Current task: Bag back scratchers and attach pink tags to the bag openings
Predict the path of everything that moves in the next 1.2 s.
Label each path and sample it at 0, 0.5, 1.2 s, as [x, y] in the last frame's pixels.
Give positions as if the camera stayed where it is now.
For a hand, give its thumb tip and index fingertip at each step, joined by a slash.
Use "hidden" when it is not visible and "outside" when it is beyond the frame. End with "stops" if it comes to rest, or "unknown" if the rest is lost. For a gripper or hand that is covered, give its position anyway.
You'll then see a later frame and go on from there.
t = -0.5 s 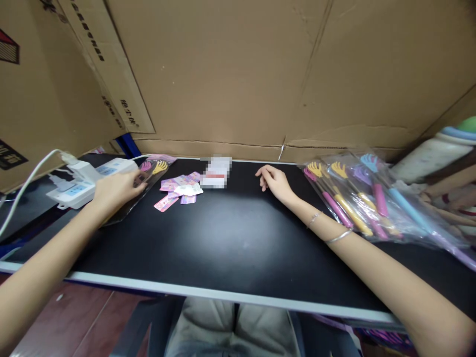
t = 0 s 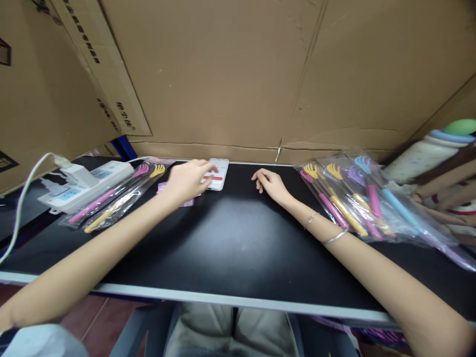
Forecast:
left hand: [211, 176]/[214, 172] [245, 189]/[248, 187] [245, 190]/[247, 188]
right hand: [257, 173]/[254, 181] [255, 175]/[252, 183] [253, 185]/[248, 185]

